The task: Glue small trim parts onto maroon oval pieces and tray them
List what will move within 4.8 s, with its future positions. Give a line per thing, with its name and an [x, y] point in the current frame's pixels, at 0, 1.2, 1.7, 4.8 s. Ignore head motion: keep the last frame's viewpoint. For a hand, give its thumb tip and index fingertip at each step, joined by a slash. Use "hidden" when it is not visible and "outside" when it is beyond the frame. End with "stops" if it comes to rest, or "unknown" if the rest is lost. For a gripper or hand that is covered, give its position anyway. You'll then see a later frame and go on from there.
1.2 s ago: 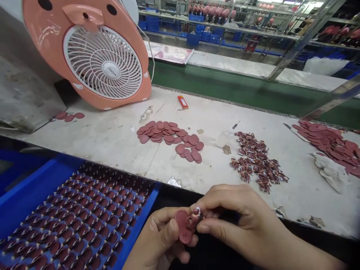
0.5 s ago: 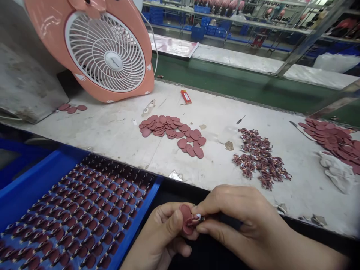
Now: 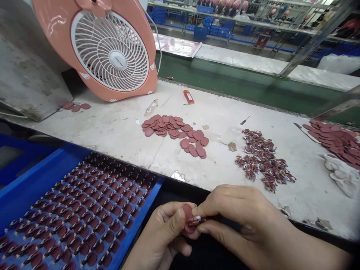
maroon oval piece: [188, 218] [181, 211] [177, 212] hidden
small maroon and white trim figure: [196, 221] [187, 217] [181, 218] hidden
left hand: [190, 209]/[197, 217] [183, 204]/[190, 213] [180, 206]/[185, 212] [140, 172]/[142, 162]
right hand: [202, 224]/[196, 228] [194, 219]/[188, 225] [189, 219]/[184, 224] [231, 145]/[245, 126]

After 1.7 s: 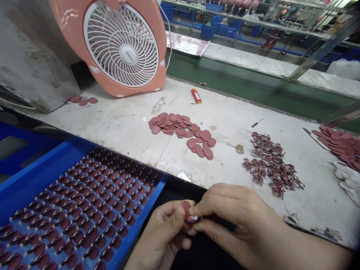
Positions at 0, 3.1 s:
left hand: [190, 208]/[194, 213] [147, 169]/[149, 160]
right hand: [200, 221]/[196, 226] [240, 147]/[255, 129]

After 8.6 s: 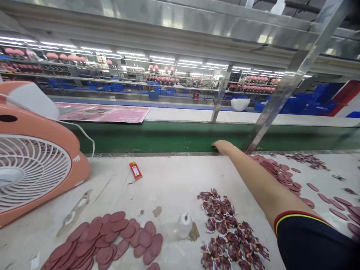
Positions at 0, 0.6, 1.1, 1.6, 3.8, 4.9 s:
right hand: [210, 143]/[211, 141] [240, 172]/[232, 163] unknown

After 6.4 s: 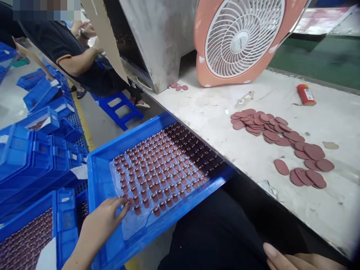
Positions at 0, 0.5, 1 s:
maroon oval piece: [129, 204] [128, 217] hidden
small maroon and white trim figure: [127, 200] [127, 212] hidden
left hand: [132, 204]/[132, 202] [131, 216]/[128, 215] unknown

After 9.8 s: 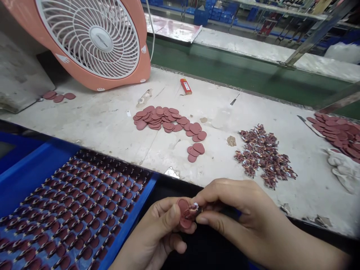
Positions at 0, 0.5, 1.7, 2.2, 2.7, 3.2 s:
maroon oval piece: [184, 213] [185, 211] [173, 214] [171, 216] [163, 214] [157, 217]
small maroon and white trim figure: [192, 211] [191, 210] [178, 218] [176, 222] [168, 216] [160, 221]
left hand: [185, 203]/[189, 215] [185, 203]/[191, 211] [179, 209]/[180, 205] [173, 210]/[180, 205] [159, 207]/[167, 210] [153, 206]/[165, 211]
right hand: [198, 216]/[190, 214] [198, 214]/[191, 216] [189, 215]/[177, 223] [190, 217]/[178, 229] [178, 231]/[159, 211] [165, 227]/[147, 220]

